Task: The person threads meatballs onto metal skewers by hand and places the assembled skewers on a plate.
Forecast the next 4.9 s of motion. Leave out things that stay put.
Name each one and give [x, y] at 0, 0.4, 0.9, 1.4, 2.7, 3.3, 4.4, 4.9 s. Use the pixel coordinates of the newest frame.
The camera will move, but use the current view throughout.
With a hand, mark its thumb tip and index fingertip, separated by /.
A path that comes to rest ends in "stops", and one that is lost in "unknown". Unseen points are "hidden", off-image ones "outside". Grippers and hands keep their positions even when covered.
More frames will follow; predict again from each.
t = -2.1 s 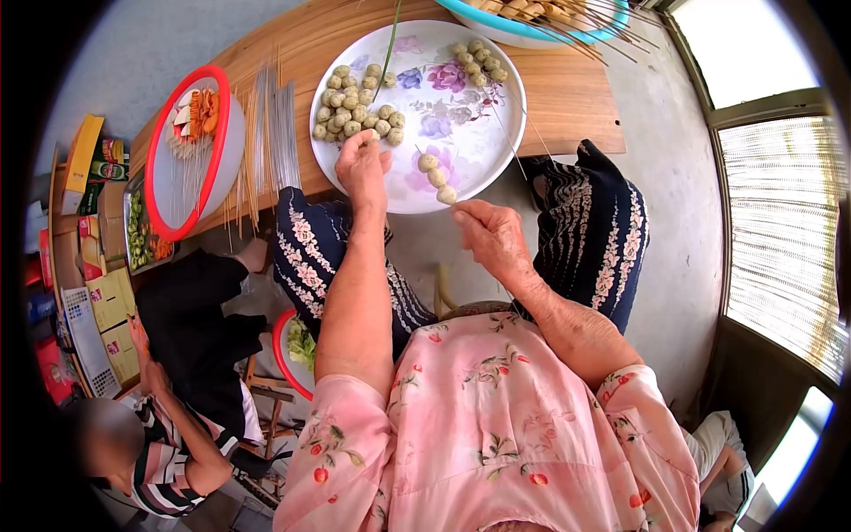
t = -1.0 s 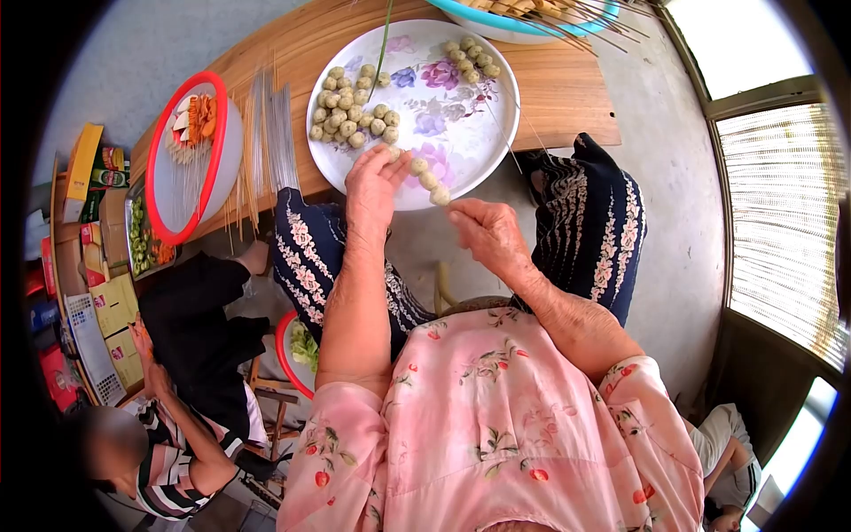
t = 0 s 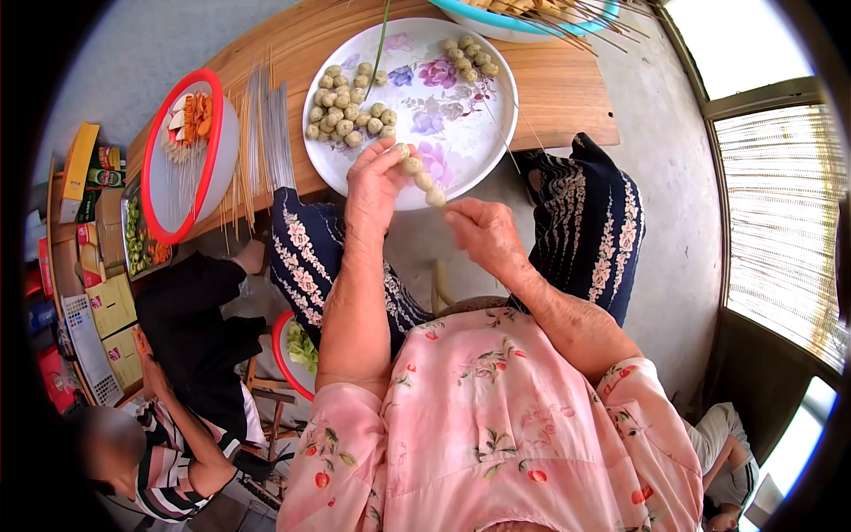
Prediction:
metal skewer with meatballs: [439, 201] [439, 202] [439, 197] [414, 183] [449, 93] stops
pale green meatball: [402, 152] [400, 153] [404, 151] [374, 141] [428, 53] stops
left hand: [394, 149]/[399, 142] [389, 147]/[394, 139] [392, 146]/[399, 137] [360, 137]/[362, 131] [340, 153]/[345, 142] [280, 225]/[284, 225] [278, 226]/[280, 228] [292, 223]/[295, 226]
right hand: [451, 215]/[447, 216] [451, 218]/[448, 220] [447, 210]/[445, 213] [460, 231]/[458, 225] [472, 146]/[470, 133] [452, 178]/[450, 169] [444, 189]/[442, 180] [442, 189]/[440, 181]

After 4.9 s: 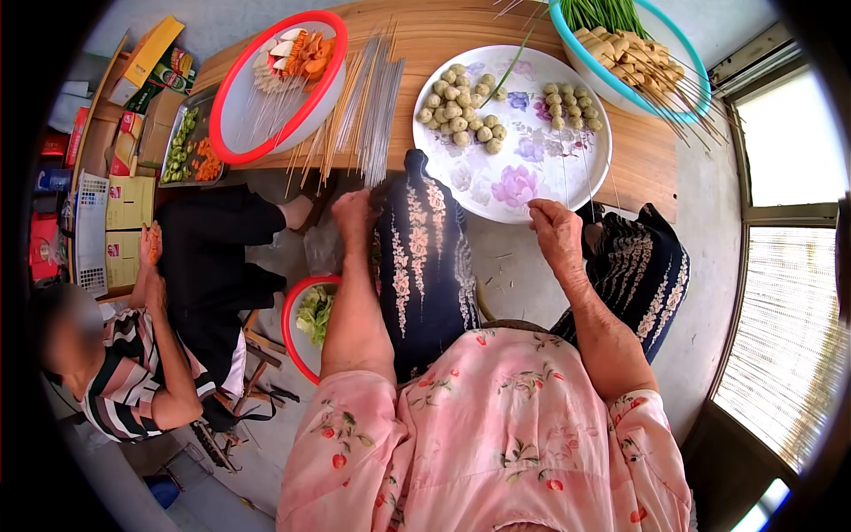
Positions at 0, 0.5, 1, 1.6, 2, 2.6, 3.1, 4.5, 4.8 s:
metal skewer: hidden hidden [494, 137] [620, 184] [581, 190] [544, 245] [537, 246] [539, 232] [539, 232]
pale green meatball: hidden hidden hidden [464, 138] [476, 150] [496, 170] [493, 174] [526, 194] [526, 194]
left hand: [366, 191]/[366, 195] [348, 188]/[348, 192] [440, 208]/[442, 218] [484, 146]/[475, 151] [495, 147]/[482, 149] [494, 161]/[494, 161] [490, 165]/[491, 164] [463, 142]/[454, 149] [468, 146]/[462, 149]
right hand: [535, 211]/[533, 203] [532, 212]/[530, 204] [558, 182]/[539, 177] [623, 178]/[610, 173] [581, 198]/[572, 192] [550, 263]/[543, 253] [545, 265]/[537, 255] [544, 249]/[538, 241] [545, 250]/[538, 242]

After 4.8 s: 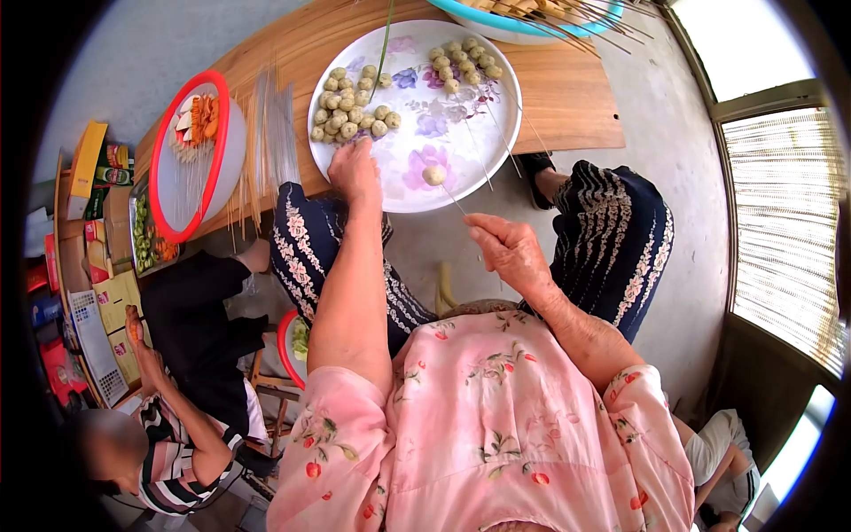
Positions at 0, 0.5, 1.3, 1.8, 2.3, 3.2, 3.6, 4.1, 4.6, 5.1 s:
pale green meatball: [433, 174] [426, 182] [432, 175] [440, 177] [441, 182] [439, 182] [441, 179] [453, 183] stops
pale green meatball: [363, 137] [394, 151] [425, 160] [434, 163] [434, 167] [432, 166] [434, 162] [445, 166] stops
pale green meatball: hidden hidden hidden hidden [371, 132] [409, 142] [423, 150] [439, 151] stops
left hand: [366, 139]/[363, 143] [385, 145]/[395, 145] [415, 155]/[426, 157] [390, 140]/[387, 139] [387, 136]/[373, 128] [401, 137]/[408, 136] [413, 143]/[424, 141] [425, 143]/[435, 143] [404, 129]/[390, 114] [394, 129]/[398, 121]
right hand: [475, 232]/[468, 223] [472, 243]/[466, 230] [470, 236]/[466, 227] [472, 229]/[467, 221] [474, 232]/[469, 223] [475, 237]/[468, 225] [473, 234]/[469, 224] [472, 218]/[468, 206] [476, 222]/[473, 209] [475, 224]/[470, 213]

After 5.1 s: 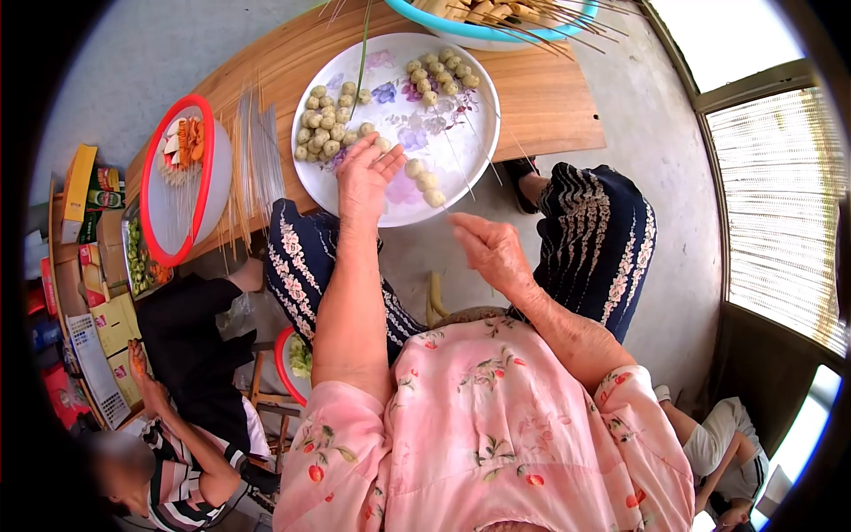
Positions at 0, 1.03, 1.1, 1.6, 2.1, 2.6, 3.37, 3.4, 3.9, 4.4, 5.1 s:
metal skewer: [449, 214] [447, 220] [446, 219] [446, 216] [449, 174] [476, 106] [466, 110] stops
pale green meatball: [435, 198] [432, 201] [432, 201] [438, 203] [430, 153] [459, 87] hidden hidden hidden hidden hidden
pale green meatball: [425, 182] [423, 185] [422, 185] [432, 187] [421, 140] [452, 75] hidden hidden hidden hidden hidden
pale green meatball: [414, 168] [412, 172] [412, 171] [422, 173] [411, 125] [444, 63] hidden hidden hidden hidden hidden
pale green meatball: [382, 145] [403, 157] [404, 156] [414, 156] [398, 111] [435, 54] hidden hidden hidden hidden hidden
left hand: [375, 145]/[379, 136] [394, 154]/[395, 147] [394, 154]/[397, 148] [405, 154]/[410, 151] [382, 143]/[384, 138] [378, 156]/[381, 152] [238, 198]/[242, 190] [235, 205]/[239, 199] [297, 193]/[292, 187] [278, 222]/[278, 216] [302, 203]/[310, 220]
right hand: [458, 233]/[452, 223] [454, 237]/[454, 236] [454, 235]/[454, 234] [446, 224]/[448, 220] [467, 209]/[465, 200] [487, 124]/[492, 128] [459, 166]/[458, 159] [457, 169]/[456, 162] [447, 183]/[445, 175] [444, 183]/[441, 175] [434, 188]/[433, 180]

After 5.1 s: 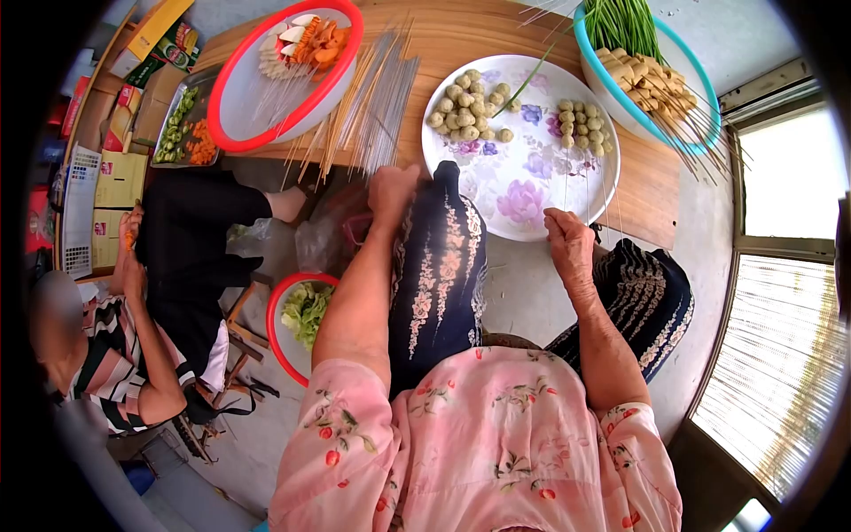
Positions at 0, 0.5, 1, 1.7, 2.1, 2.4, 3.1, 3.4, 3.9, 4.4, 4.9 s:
metal skewer: hidden [407, 84] [608, 165] [600, 181] [607, 206] [590, 234] [559, 286] [556, 292] [557, 293] [567, 284] [572, 284]
pale green meatball: hidden hidden hidden hidden hidden hidden [513, 186] [518, 196] [530, 214] [564, 235] [568, 237]
left hand: [415, 168]/[409, 187] [404, 157]/[398, 165] [506, 189]/[494, 196] [519, 159]/[521, 139] [505, 143]/[507, 137] [505, 142]/[505, 132] [504, 177]/[512, 175] [508, 188]/[517, 186] [527, 210]/[518, 186] [521, 195]/[508, 182] [539, 195]/[531, 173]
right hand: [548, 220]/[549, 213] [547, 219]/[546, 210] [607, 183]/[587, 172] [606, 185]/[594, 184] [608, 214]/[597, 208] [592, 243]/[582, 238] [564, 309]/[556, 294] [560, 314]/[553, 299] [560, 312]/[552, 300] [571, 300]/[565, 288] [575, 302]/[569, 291]

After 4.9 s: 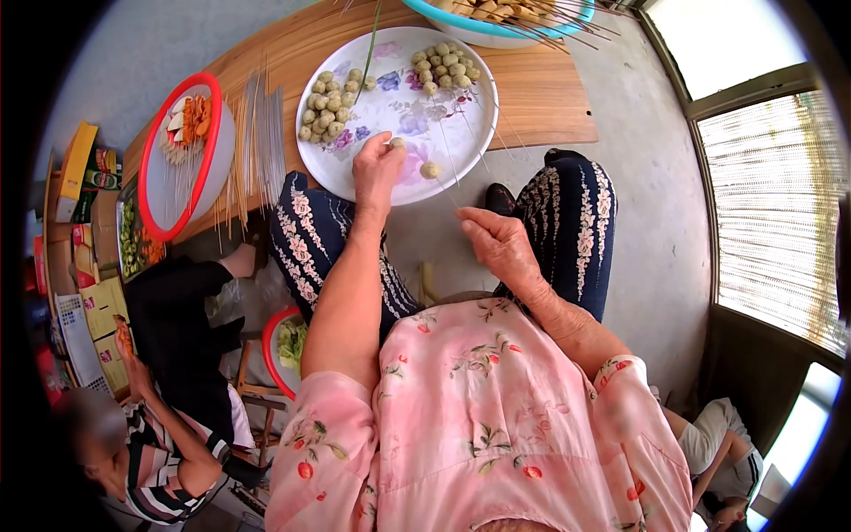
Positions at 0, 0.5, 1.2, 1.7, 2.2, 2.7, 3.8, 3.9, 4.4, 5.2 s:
metal skewer: [457, 210] [451, 215] [449, 211] [447, 201] [451, 205] [450, 204] [440, 208] [441, 208] [441, 208] [446, 196]
pale green meatball: [396, 144] [395, 146] [410, 152] [420, 159] [423, 163] [421, 162] [409, 168] [410, 166] [412, 166] [427, 164]
pale green meatball: hidden hidden hidden hidden hidden [353, 134] [386, 141] [387, 142] [392, 141] [416, 151]
left hand: [402, 148]/[392, 134] [393, 148]/[392, 139] [405, 154]/[408, 146] [399, 154]/[396, 147] [342, 136]/[332, 119] [357, 136]/[346, 126] [372, 134]/[379, 131] [373, 136]/[381, 132] [379, 138]/[384, 131] [396, 142]/[396, 139]
right hand: [466, 225]/[460, 218] [460, 230]/[453, 222] [457, 225]/[451, 216] [455, 216]/[451, 209] [457, 219]/[454, 212] [456, 219]/[452, 211] [449, 223]/[443, 214] [449, 223]/[443, 214] [450, 224]/[445, 215] [453, 213]/[451, 203]

